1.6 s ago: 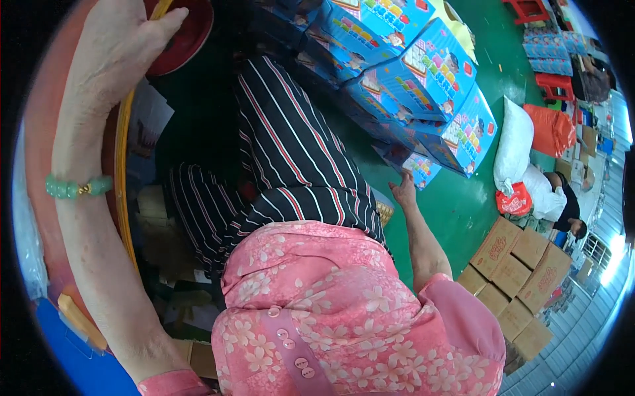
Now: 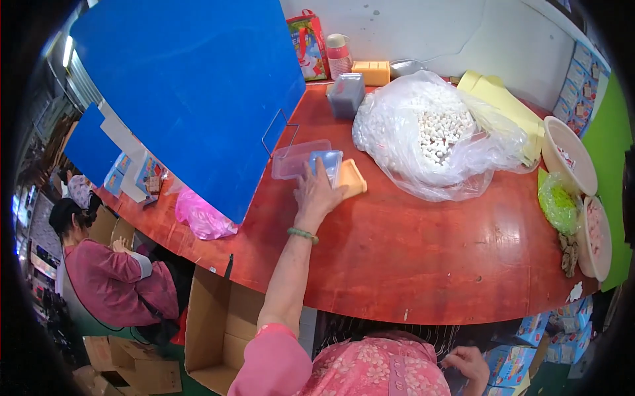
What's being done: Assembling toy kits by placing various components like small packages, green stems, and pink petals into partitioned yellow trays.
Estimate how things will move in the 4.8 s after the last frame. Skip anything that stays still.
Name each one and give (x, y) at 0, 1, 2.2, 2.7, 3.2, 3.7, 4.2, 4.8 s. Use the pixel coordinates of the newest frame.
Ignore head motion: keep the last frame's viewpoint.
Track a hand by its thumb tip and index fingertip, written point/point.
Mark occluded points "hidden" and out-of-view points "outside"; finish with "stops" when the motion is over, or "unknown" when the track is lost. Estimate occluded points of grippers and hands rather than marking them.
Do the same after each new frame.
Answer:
stack of yellow trays: (351, 179) (346, 205) (437, 240) (469, 241) (469, 239) (470, 236) (475, 240) (467, 237)
stack of blue rectangular sheets: (325, 164) (264, 208) (271, 207) stops
left hand: (347, 191)/(314, 159) (297, 196)/(282, 185) (435, 237)/(445, 238) (472, 235)/(476, 233) (469, 232)/(474, 234) (473, 228)/(479, 229) (481, 253)/(482, 229) (475, 237)/(475, 228)
right hand: (447, 358)/(445, 361) (346, 241)/(348, 220) (440, 301)/(454, 280) (544, 265)/(544, 269) (566, 261)/(566, 262) (483, 270)/(487, 266) (477, 267)/(474, 270) (521, 251)/(522, 255)

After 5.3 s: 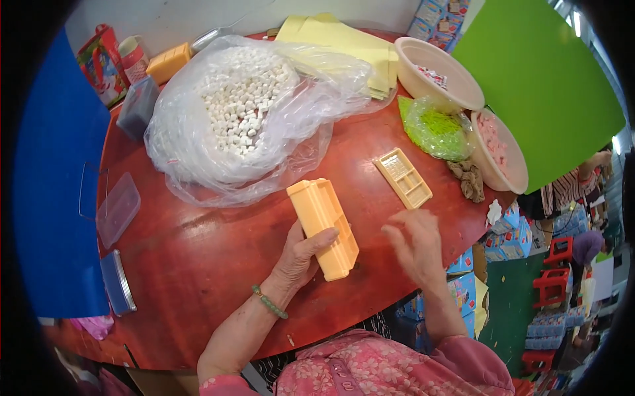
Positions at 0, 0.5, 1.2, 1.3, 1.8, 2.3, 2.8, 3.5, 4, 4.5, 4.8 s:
stack of yellow trays: (323, 229) (325, 230) (303, 266) (303, 266) (301, 267) (255, 244) (253, 239) (268, 242) (207, 224) (230, 237) (234, 249)
yellow partitioned tray: hidden (346, 223) (373, 195) (356, 213) stops
yellow partitioned tray: hidden hidden hidden hidden hidden (308, 231) (322, 211) (320, 219) stops
left hand: (331, 229)/(334, 210) (342, 237)/(337, 213) (308, 267)/(316, 248) (309, 266)/(311, 245) (314, 272)/(306, 243) (266, 241)/(264, 222) (231, 224)/(264, 216) (267, 240)/(268, 216) (209, 217)/(208, 200) (232, 238)/(229, 206) (239, 254)/(231, 218)
right hand: (387, 230)/(393, 222) (364, 246)/(364, 252) (374, 220)/(382, 219) (360, 240)/(368, 233) (325, 281)/(325, 281) (322, 244)/(328, 247) (320, 233)/(328, 232) (290, 245)/(293, 253) (283, 246)/(291, 248) (260, 258)/(266, 256) (251, 264)/(251, 265)

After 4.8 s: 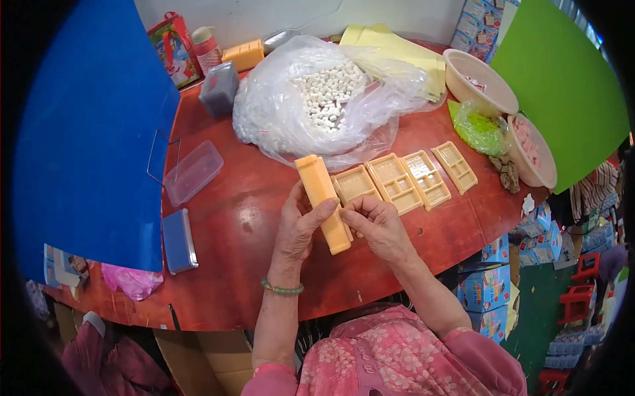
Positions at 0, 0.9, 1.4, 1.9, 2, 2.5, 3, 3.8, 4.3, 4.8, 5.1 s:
stack of yellow trays: (323, 203) (263, 257) (264, 266) (264, 276) (260, 275) (253, 278) (253, 278) (244, 288) (234, 303) (237, 301) (241, 307)
yellow partitioned tray: hidden (316, 209) (328, 202) stops
yellow partitioned tray: hidden hidden hidden (280, 259) (286, 244) (290, 222) (291, 216) (297, 219) stops
yellow partitioned tray: hidden hidden hidden hidden hidden hidden hidden (251, 256) (253, 227) (260, 231) (260, 231)
left hand: (332, 203)/(320, 180) (258, 252)/(263, 235) (263, 263)/(262, 245) (272, 278)/(268, 252) (265, 280)/(261, 255) (255, 283)/(255, 258) (249, 281)/(254, 257) (246, 293)/(245, 268) (231, 312)/(235, 282) (232, 311)/(238, 279) (248, 321)/(240, 285)
right hand: (341, 213)/(339, 215) (312, 223)/(319, 223) (285, 274)/(291, 276) (300, 266)/(308, 270) (303, 258)/(312, 262) (285, 244)/(296, 246) (280, 242)/(290, 240) (267, 270)/(278, 273) (247, 245)/(256, 246) (260, 314)/(266, 311) (269, 315)/(278, 314)

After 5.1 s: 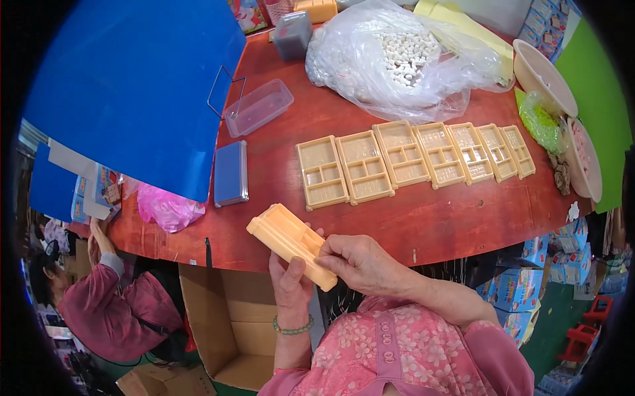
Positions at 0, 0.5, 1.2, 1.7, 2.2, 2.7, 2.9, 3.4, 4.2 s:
stack of yellow trays: (291, 247) (259, 249) (258, 255) (347, 231) (461, 235) (471, 233) (472, 232) (473, 229) (476, 236)
yellow partitioned tray: hidden (276, 189) (282, 175) (286, 180) stops
yellow partitioned tray: hidden hidden hidden hidden hidden (537, 209) (534, 200) stops
left hand: (298, 261)/(292, 224) (260, 257)/(258, 230) (242, 266)/(253, 238) (359, 255)/(342, 213) (472, 252)/(458, 213) (484, 241)/(470, 218) (483, 233)/(471, 216) (483, 228)/(475, 215) (489, 250)/(471, 214)
right hand: (321, 258)/(329, 259) (287, 210)/(295, 213) (266, 218)/(279, 216) (372, 258)/(375, 252) (483, 251)/(482, 257) (534, 226)/(537, 229) (530, 215)/(533, 220) (529, 210)/(534, 213) (492, 258)/(493, 264)

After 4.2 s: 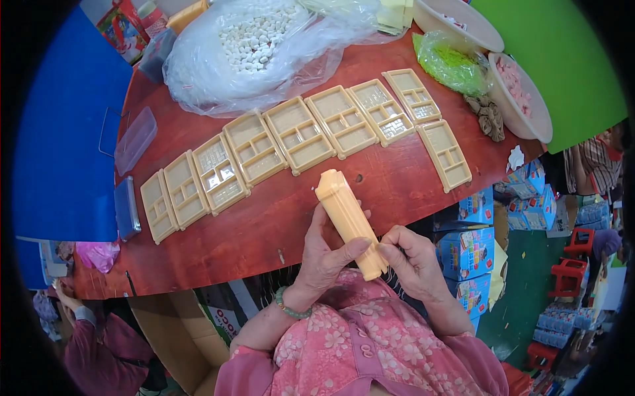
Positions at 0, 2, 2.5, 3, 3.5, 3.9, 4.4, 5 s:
stack of yellow trays: (350, 224) (333, 227) (323, 228) (297, 230) (299, 229) (292, 239) (244, 246) (225, 242)
yellow partitioned tray: hidden hidden (356, 212) (363, 186) stops
yellow partitioned tray: hidden hidden hidden hidden hidden (305, 235) (302, 211) (315, 212)
left hand: (364, 241)/(346, 196) (348, 248)/(334, 201) (339, 243)/(325, 202) (292, 241)/(302, 205) (303, 243)/(303, 203) (304, 255)/(298, 210) (255, 258)/(245, 217) (220, 255)/(228, 211)
right hand: (380, 248)/(387, 253) (361, 262)/(366, 259) (379, 244)/(384, 248) (368, 221)/(373, 222) (323, 268)/(333, 262) (324, 264)/(328, 268) (318, 247)/(326, 251) (317, 252)/(331, 256)

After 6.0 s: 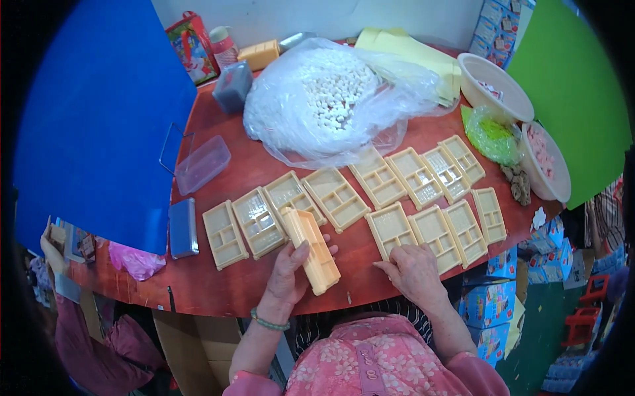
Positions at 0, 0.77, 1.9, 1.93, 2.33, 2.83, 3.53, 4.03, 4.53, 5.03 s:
stack of yellow trays: (311, 249) (324, 285) (285, 290) (284, 291) (285, 290) (286, 288) (285, 294) (241, 296) (229, 285) (225, 257)
yellow partitioned tray: hidden hidden (346, 270) (347, 269) (353, 251) stops
yellow partitioned tray: hidden hidden hidden hidden hidden hidden hidden (295, 285) (299, 265) (293, 255)
left hand: (305, 245)/(317, 229) (333, 303)/(323, 261) (291, 303)/(290, 266) (290, 303)/(290, 266) (286, 301)/(293, 266) (281, 296)/(293, 263) (299, 315)/(289, 270) (252, 308)/(239, 272) (223, 289)/(230, 263) (220, 262)/(231, 242)
right hand: (380, 264)/(396, 264) (348, 309)/(350, 311) (343, 303)/(345, 303) (344, 301)/(346, 300) (346, 283)/(348, 281) (338, 279)/(341, 275) (311, 314)/(318, 315) (307, 312)/(313, 314) (295, 295)/(304, 298) (281, 284)/(297, 280)

